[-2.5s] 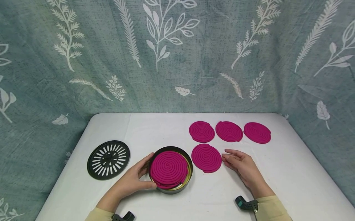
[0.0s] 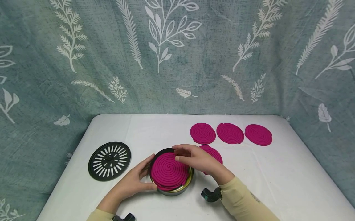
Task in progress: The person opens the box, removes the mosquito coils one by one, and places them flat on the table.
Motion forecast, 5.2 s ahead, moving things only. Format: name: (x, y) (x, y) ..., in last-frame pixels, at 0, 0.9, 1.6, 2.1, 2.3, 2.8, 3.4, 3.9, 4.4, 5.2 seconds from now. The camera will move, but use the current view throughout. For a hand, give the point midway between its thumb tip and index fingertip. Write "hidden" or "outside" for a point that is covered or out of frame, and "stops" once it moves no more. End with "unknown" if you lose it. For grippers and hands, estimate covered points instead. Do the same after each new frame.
magenta spiral mosquito coil: (170, 169) (170, 170) (168, 171) (168, 171) (168, 172) (169, 172) (170, 172) (170, 171) (172, 169) (186, 160)
right hand: (178, 152) (175, 152) (180, 147) (180, 147) (180, 148) (182, 152) (182, 157) (184, 158) (188, 156) (203, 150)

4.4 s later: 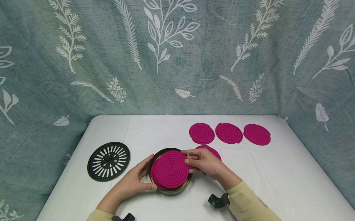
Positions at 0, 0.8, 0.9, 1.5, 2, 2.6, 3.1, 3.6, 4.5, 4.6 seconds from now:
magenta spiral mosquito coil: (171, 169) (185, 160) (187, 160) (200, 159) (210, 158) (222, 157) (226, 156) (229, 155) (238, 155) (238, 155)
right hand: (187, 156) (202, 150) (204, 150) (217, 150) (227, 151) (239, 152) (243, 152) (247, 152) (255, 153) (255, 153)

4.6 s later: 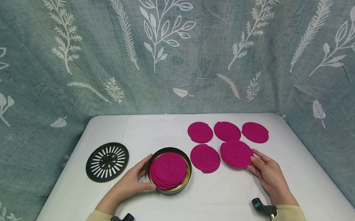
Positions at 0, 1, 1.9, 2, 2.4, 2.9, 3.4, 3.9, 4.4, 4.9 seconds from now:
right hand: (253, 151) (253, 152) (259, 152) (260, 152) (260, 153) (259, 152) (261, 151) (258, 148) (243, 144) (224, 141)

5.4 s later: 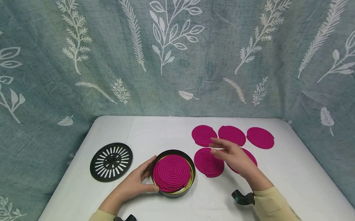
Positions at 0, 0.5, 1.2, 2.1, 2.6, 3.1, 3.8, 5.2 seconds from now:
right hand: (213, 144) (201, 146) (184, 153) (173, 157) (174, 158) (176, 155) (178, 151) (182, 157)

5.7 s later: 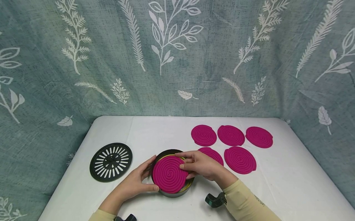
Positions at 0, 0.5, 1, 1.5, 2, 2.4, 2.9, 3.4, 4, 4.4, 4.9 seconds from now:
magenta spiral mosquito coil: (170, 174) (171, 172) (175, 167) (184, 162) (194, 160) (203, 159) (214, 158) (225, 158) (237, 157) (248, 155) (260, 154)
right hand: (181, 159) (183, 158) (189, 153) (198, 151) (208, 149) (217, 149) (228, 150) (240, 151) (252, 151) (262, 152) (276, 152)

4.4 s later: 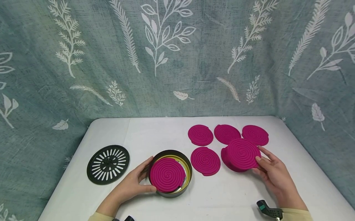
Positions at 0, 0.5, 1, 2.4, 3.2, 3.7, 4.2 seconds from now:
magenta spiral mosquito coil: (244, 153) (257, 152) (264, 153) (270, 158) stops
right hand: (258, 150) (272, 150) (279, 152) (287, 157) (294, 159) stops

